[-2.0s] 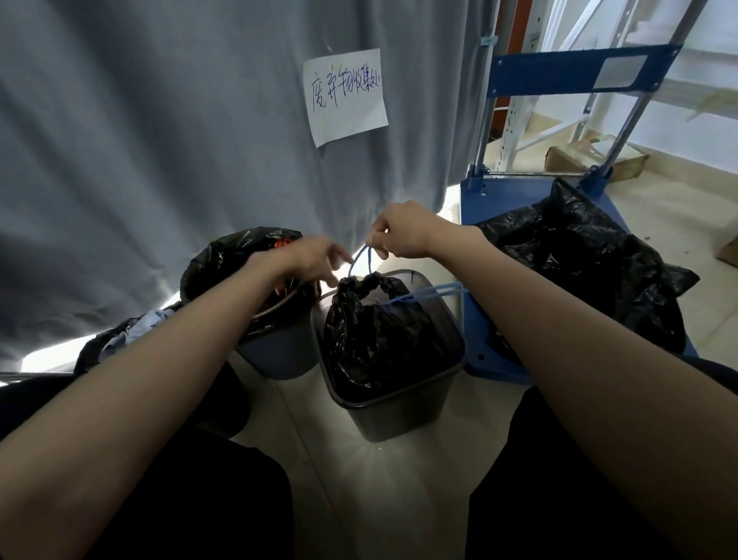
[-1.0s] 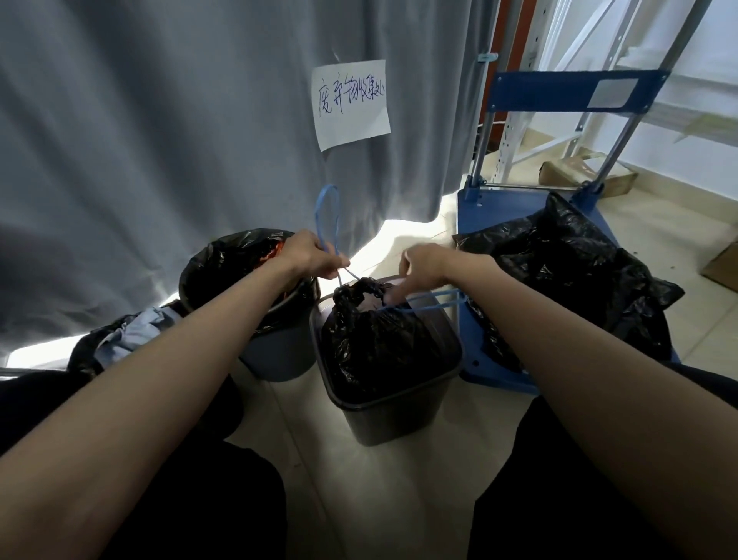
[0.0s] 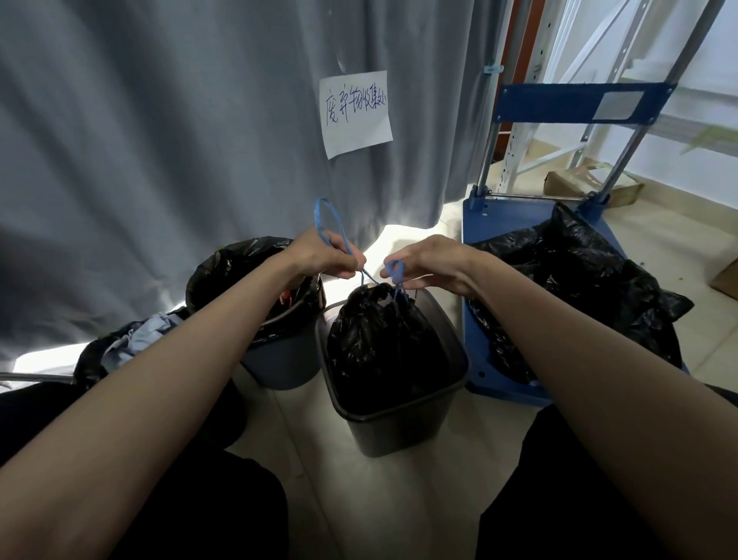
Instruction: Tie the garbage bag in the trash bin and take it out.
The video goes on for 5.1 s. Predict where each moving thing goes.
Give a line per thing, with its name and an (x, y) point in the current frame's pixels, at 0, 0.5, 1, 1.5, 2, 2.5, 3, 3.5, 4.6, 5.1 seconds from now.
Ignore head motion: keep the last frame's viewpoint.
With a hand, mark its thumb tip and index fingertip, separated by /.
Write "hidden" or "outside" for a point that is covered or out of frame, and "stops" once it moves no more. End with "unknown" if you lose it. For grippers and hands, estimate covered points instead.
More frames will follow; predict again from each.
left hand: (359, 267)/(360, 264) (380, 259)/(380, 254) (386, 244)/(385, 244) (377, 278)/(370, 273) (396, 279)/(383, 261) (399, 273)/(399, 275) (376, 265)/(383, 274) (375, 265)/(379, 264) (341, 269)/(337, 269) (384, 238)/(379, 233)
right hand: (398, 269)/(385, 268) (391, 263)/(385, 269) (377, 259)/(376, 269) (391, 255)/(389, 261) (390, 253)/(396, 262) (402, 261)/(406, 260) (371, 277)/(384, 274) (391, 247)/(400, 265) (420, 264)/(422, 275) (398, 280)/(394, 273)

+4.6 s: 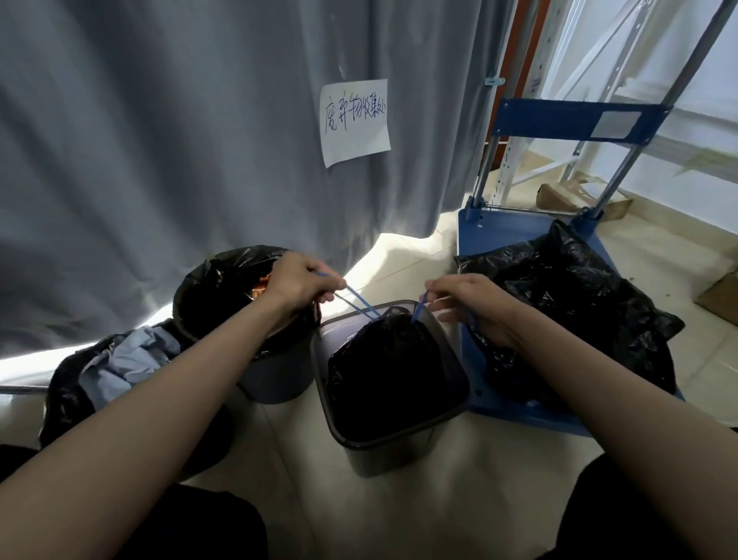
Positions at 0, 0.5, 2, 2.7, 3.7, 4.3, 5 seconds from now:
left hand: (341, 287)/(337, 287) (389, 258)/(383, 252) (419, 306)/(414, 306) (413, 309)/(414, 310) (394, 304)/(386, 305) (389, 299)/(381, 296) (383, 316)/(391, 315)
right hand: (423, 285)/(426, 297) (400, 301)/(396, 292) (419, 279)/(409, 293) (419, 292)/(426, 275) (408, 316)/(416, 314) (414, 352)/(423, 348) (397, 330)/(412, 309)

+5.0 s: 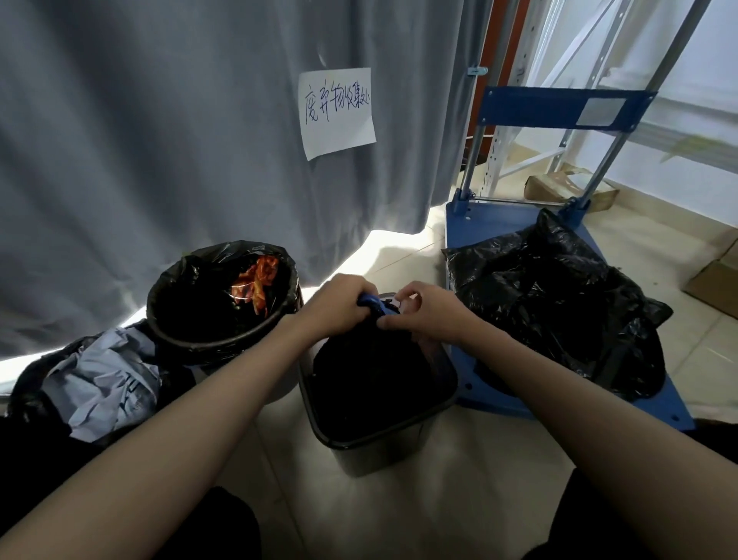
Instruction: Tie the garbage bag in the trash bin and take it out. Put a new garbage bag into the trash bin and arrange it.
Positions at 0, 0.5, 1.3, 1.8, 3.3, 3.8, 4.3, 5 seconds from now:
filled black garbage bag with blue drawstring: (371, 375) (374, 345) (355, 172) (367, 195) (409, 260) stops
empty black garbage bag: (556, 307) (556, 307) (556, 307) (556, 307) (556, 307) (556, 307) (541, 320) (506, 205)
left hand: (367, 309)/(375, 309) (384, 255)/(382, 251) (371, 33)/(380, 36) (365, 130)/(373, 130) (383, 211)/(375, 200) (476, 267)/(469, 258) (506, 295)/(499, 294) (439, 136)/(440, 135)
right hand: (381, 324)/(397, 301) (398, 270)/(388, 260) (401, 30)/(401, 13) (385, 130)/(384, 129) (429, 221)/(433, 211) (529, 272)/(532, 271) (535, 300)/(516, 302) (476, 157)/(490, 112)

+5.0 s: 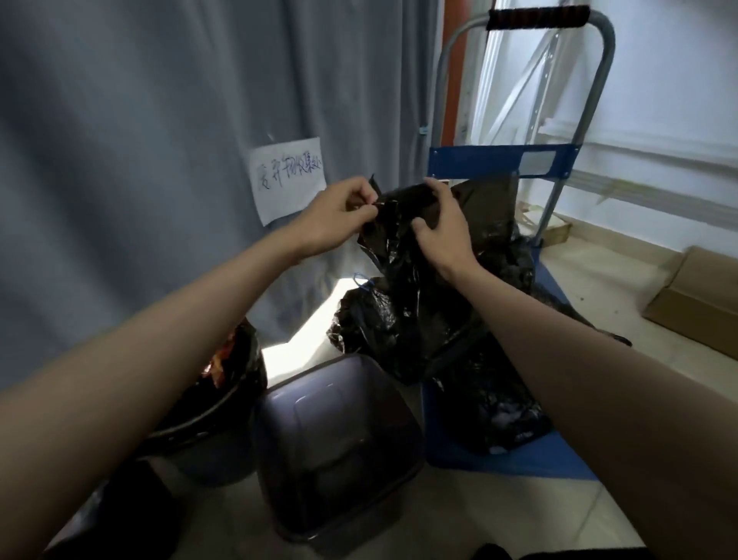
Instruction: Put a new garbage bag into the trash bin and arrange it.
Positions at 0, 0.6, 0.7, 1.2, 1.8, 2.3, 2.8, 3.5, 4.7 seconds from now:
empty black garbage bag: (432, 283) (320, 277) (329, 267) (323, 275) (292, 337) (290, 349) (351, 380) (330, 437) (334, 442)
left hand: (374, 212)/(374, 212) (285, 285)/(277, 261) (293, 294)/(291, 283) (246, 227)/(257, 234) (234, 194)/(253, 206) (255, 192)/(289, 216) (313, 331)/(306, 311) (310, 383)/(306, 335) (355, 391)/(324, 405)
right hand: (414, 224)/(423, 183) (321, 177)/(315, 178) (335, 167)/(331, 167) (396, 166)/(392, 164) (289, 239)/(310, 252) (292, 281)/(288, 273) (319, 286)/(326, 269) (355, 397)/(354, 396) (345, 350)/(350, 340)

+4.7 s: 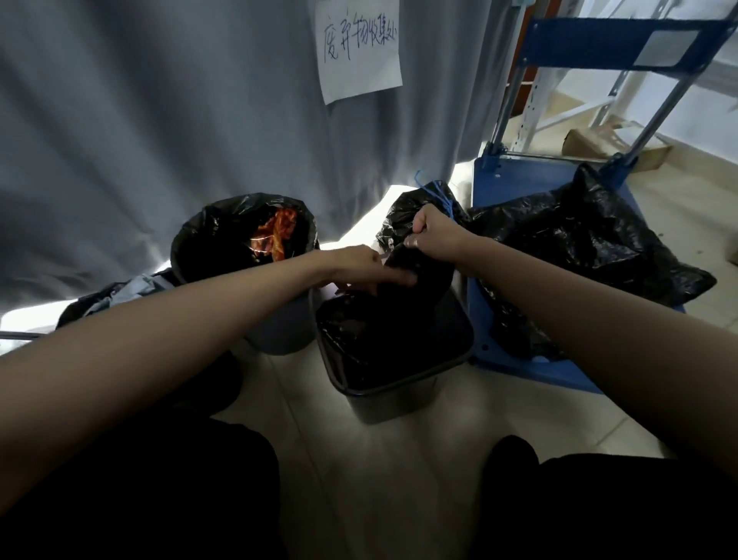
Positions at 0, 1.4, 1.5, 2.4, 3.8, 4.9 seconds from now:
empty black garbage bag: (390, 323) (390, 315) (390, 315) (389, 306) (394, 316) (400, 321)
left hand: (418, 277)/(382, 290) (326, 278)/(316, 285) (323, 273)/(313, 279) (307, 260)/(318, 257) (343, 348)/(324, 333) (335, 379)/(330, 374)
right hand: (408, 241)/(416, 230) (433, 245)/(439, 259) (434, 244)/(445, 260) (449, 236)/(425, 241) (488, 292)/(481, 300) (492, 340)/(492, 326)

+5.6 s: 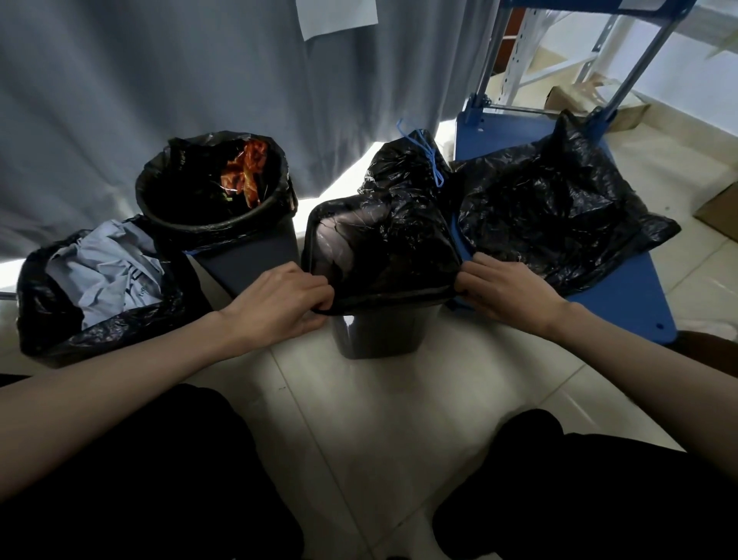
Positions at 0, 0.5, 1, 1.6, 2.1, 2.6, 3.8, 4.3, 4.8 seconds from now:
empty black garbage bag: (382, 254) (383, 255) (381, 256) (382, 257) (384, 262) (381, 263) (378, 278) (376, 272) (370, 271)
left hand: (320, 313)/(316, 309) (315, 304)/(310, 316) (302, 249)/(305, 247) (353, 274)/(326, 272) (357, 248)/(369, 222) (341, 216)/(337, 194) (382, 248)/(383, 238) (342, 288)/(318, 279) (344, 336)/(325, 318)
right hand: (467, 291)/(466, 288) (463, 291)/(467, 300) (455, 247)/(455, 251) (390, 289)/(423, 298) (436, 257)/(424, 252) (438, 229)/(429, 205) (429, 244)/(433, 229) (406, 265)/(412, 258) (408, 325)/(415, 310)

